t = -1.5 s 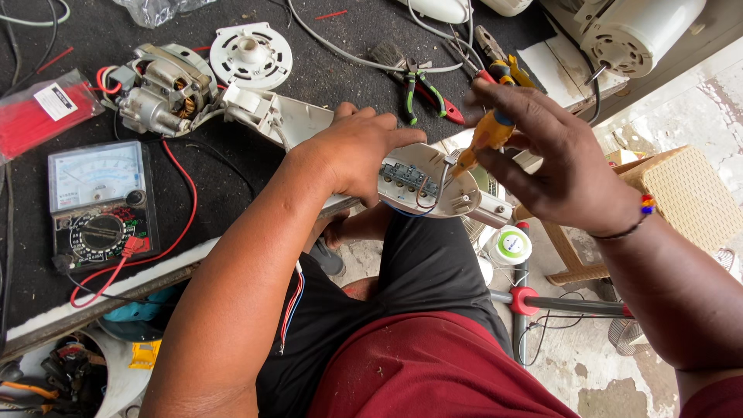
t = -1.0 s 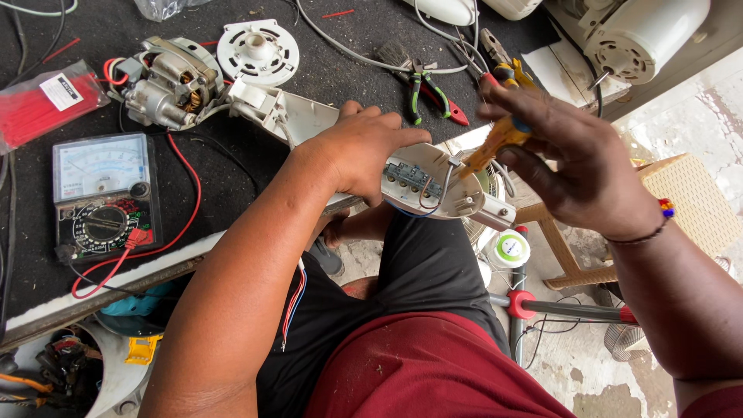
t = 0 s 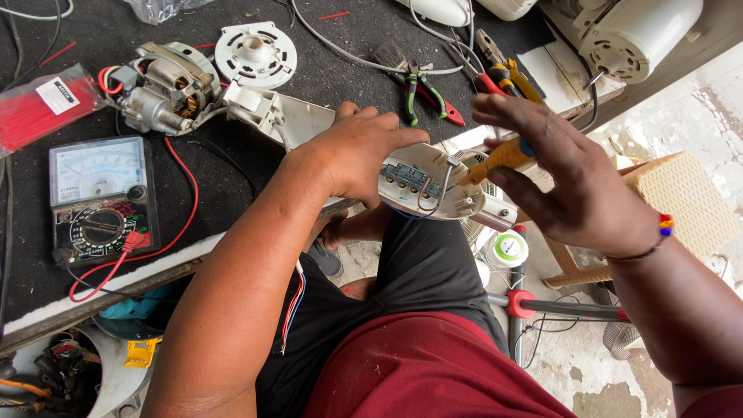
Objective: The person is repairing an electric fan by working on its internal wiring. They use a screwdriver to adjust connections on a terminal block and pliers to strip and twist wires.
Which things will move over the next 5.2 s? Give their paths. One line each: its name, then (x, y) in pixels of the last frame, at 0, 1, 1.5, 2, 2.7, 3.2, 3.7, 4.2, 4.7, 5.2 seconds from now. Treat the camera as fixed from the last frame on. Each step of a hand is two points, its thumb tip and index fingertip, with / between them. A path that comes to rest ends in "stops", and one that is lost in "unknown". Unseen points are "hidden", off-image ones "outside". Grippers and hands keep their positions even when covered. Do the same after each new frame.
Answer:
yellow-handled screwdriver: (497, 159) (492, 185) (496, 173) (492, 181) (493, 190) (500, 181) (495, 187) (499, 181) (499, 179) (486, 191)
left hand: (369, 206)/(427, 140) (364, 224)/(427, 163) (372, 224)/(417, 160) stops
right hand: (492, 176)/(496, 102) (487, 206)/(487, 126) (496, 187)/(488, 125) (501, 197)/(486, 135) (493, 211)/(487, 151) (485, 200)/(497, 134) (507, 207)/(489, 151) (489, 198)/(497, 149) (487, 197)/(500, 135) (496, 210)/(476, 155)

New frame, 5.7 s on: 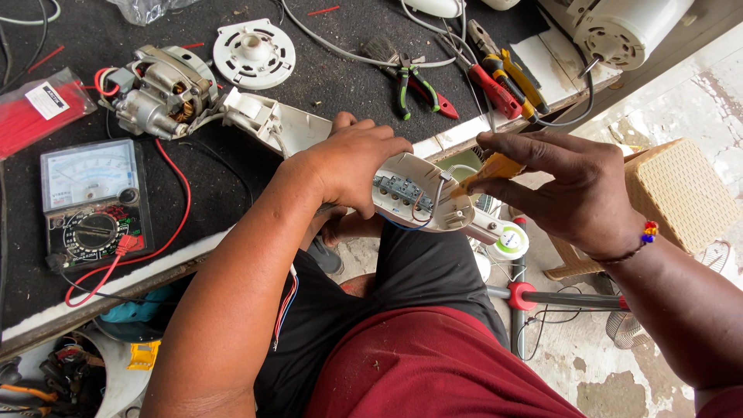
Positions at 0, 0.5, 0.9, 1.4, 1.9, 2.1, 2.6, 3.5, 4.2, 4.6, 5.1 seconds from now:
yellow-handled screwdriver: (490, 171) (486, 163) (478, 177) (526, 43) (448, 71) (455, 75) stops
white fan housing with attached motor: (352, 164) (352, 163) (352, 164) (356, 166) (362, 131) (359, 127) (345, 117) stops
grey cable with coloured wire ends: (290, 288) (290, 288) (290, 288) (290, 288) (290, 288) (290, 288) (290, 288) (366, 141) (411, 157) (411, 158) (389, 161)
left hand: (368, 220)/(408, 154) (367, 218)/(410, 153) (367, 218)/(409, 154) (365, 220)/(406, 157) (376, 177)/(411, 100) (371, 173)/(406, 91) (345, 145)/(322, 66) (358, 132)/(354, 133) (420, 164)/(413, 158) (417, 158)/(411, 156) (396, 158)/(389, 157)
right hand: (478, 193)/(486, 140) (488, 183)/(484, 102) (476, 196)/(473, 145) (526, 50)/(548, 36) (474, 89)/(451, 97) (456, 147)/(439, 100) (433, 120)/(429, 72) (415, 188)/(408, 152) (424, 153)/(421, 137) (426, 151)/(428, 133) (422, 155)/(425, 148)

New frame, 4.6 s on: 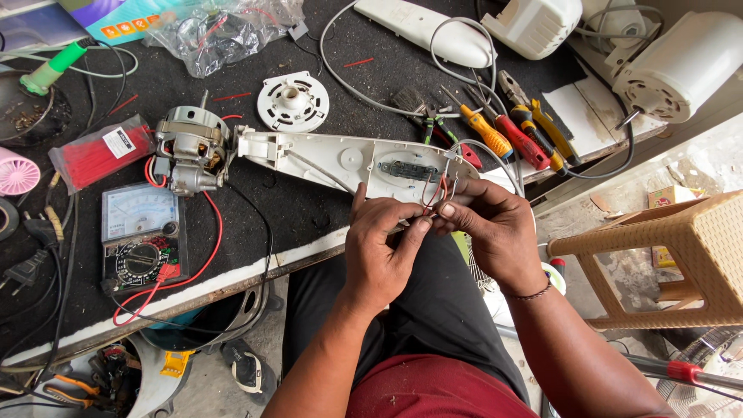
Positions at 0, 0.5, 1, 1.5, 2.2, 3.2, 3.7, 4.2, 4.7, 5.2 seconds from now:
grey cable with coloured wire ends: (426, 214) (402, 218) (383, 218) (391, 219) (404, 183) (392, 221) (394, 237) (397, 254) (371, 253) (362, 249)
left hand: (429, 219)/(424, 215) (408, 217)/(403, 215) (382, 183)/(381, 179) (418, 208)/(407, 198) (436, 208)/(430, 205) (426, 218)/(410, 226) (417, 224)/(416, 222) (410, 243)/(402, 243) (397, 251)/(396, 255) (382, 246)/(389, 258)
right hand: (442, 208)/(445, 190) (438, 211)/(442, 204) (437, 234)/(442, 223) (463, 198)/(464, 192) (471, 208)/(481, 206) (418, 232)/(436, 174) (434, 205)/(442, 194) (445, 209)/(441, 211) (442, 219)/(440, 225) (431, 233)/(428, 211)

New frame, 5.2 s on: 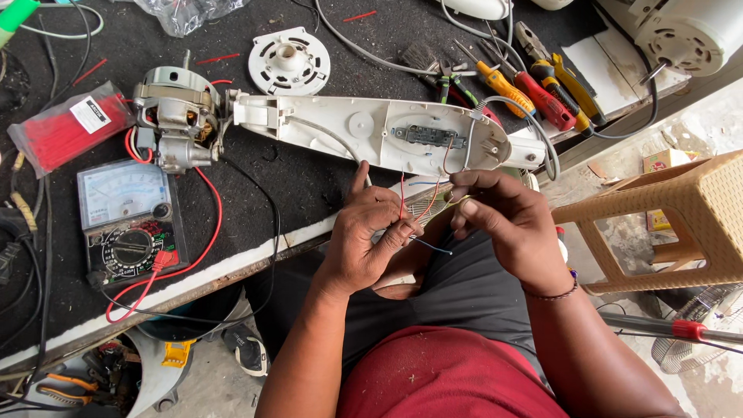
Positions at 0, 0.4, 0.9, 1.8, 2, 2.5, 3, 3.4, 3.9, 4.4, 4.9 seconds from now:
grey cable with coloured wire ends: (410, 225) (416, 225) (439, 213) (425, 221) (430, 222) (439, 220) (441, 213) (430, 203) (427, 203) (426, 209) (430, 171)
left hand: (415, 221)/(420, 235) (427, 224)/(429, 220) (448, 215)/(445, 208) (437, 218)/(436, 214) (441, 221)/(439, 218) (450, 225)/(448, 220) (438, 218)/(449, 209) (431, 192)/(439, 178) (428, 186)/(424, 177) (412, 204)/(433, 190) (396, 163)/(399, 149)
right hand: (463, 205)/(456, 181) (458, 205)/(461, 200) (480, 183)/(471, 184) (475, 202)/(475, 201) (475, 193)/(478, 194) (485, 210)/(485, 176) (459, 186)/(463, 191) (458, 248)/(470, 186) (475, 187)/(470, 175) (449, 160)/(437, 158) (450, 142)/(445, 139)

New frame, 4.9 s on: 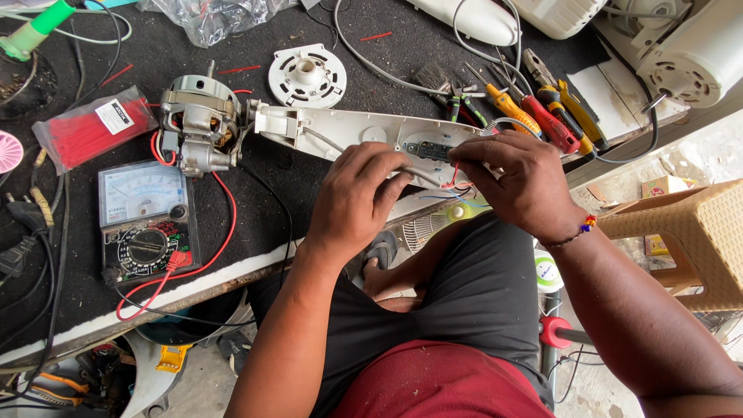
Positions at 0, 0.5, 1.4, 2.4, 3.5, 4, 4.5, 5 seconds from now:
left hand: (408, 177)/(411, 164) (425, 188)/(421, 169) (427, 169)/(404, 159) (440, 191)/(404, 183) (438, 189)/(406, 181) (438, 189)/(407, 182) (440, 191)/(412, 161) (419, 161)/(414, 120)
right hand: (459, 160)/(455, 156) (452, 154)/(448, 148) (446, 146)/(439, 141) (439, 141)/(436, 136) (433, 139)/(433, 134) stops

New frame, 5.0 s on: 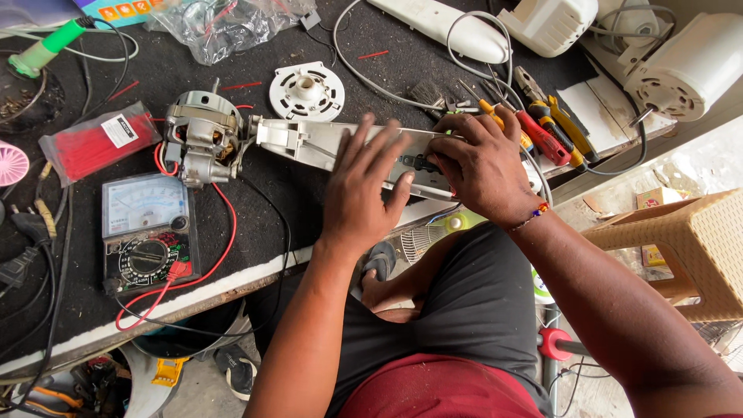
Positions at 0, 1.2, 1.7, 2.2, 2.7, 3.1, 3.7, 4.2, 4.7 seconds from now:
left hand: (415, 174)/(409, 135) (420, 184)/(418, 165) (419, 183)/(417, 164) (419, 187)/(417, 165) (419, 186)/(417, 164) (421, 184)/(419, 167) (423, 186)/(448, 158) (415, 183)/(438, 156) (428, 190)/(428, 167)
right hand: (426, 154)/(431, 147) (433, 156)/(425, 146) (430, 155)/(430, 150) (430, 159)/(429, 156) (487, 154)/(470, 147) (479, 168)/(457, 170) (461, 171)/(442, 172) (451, 183)/(447, 180) (458, 168)/(456, 162)

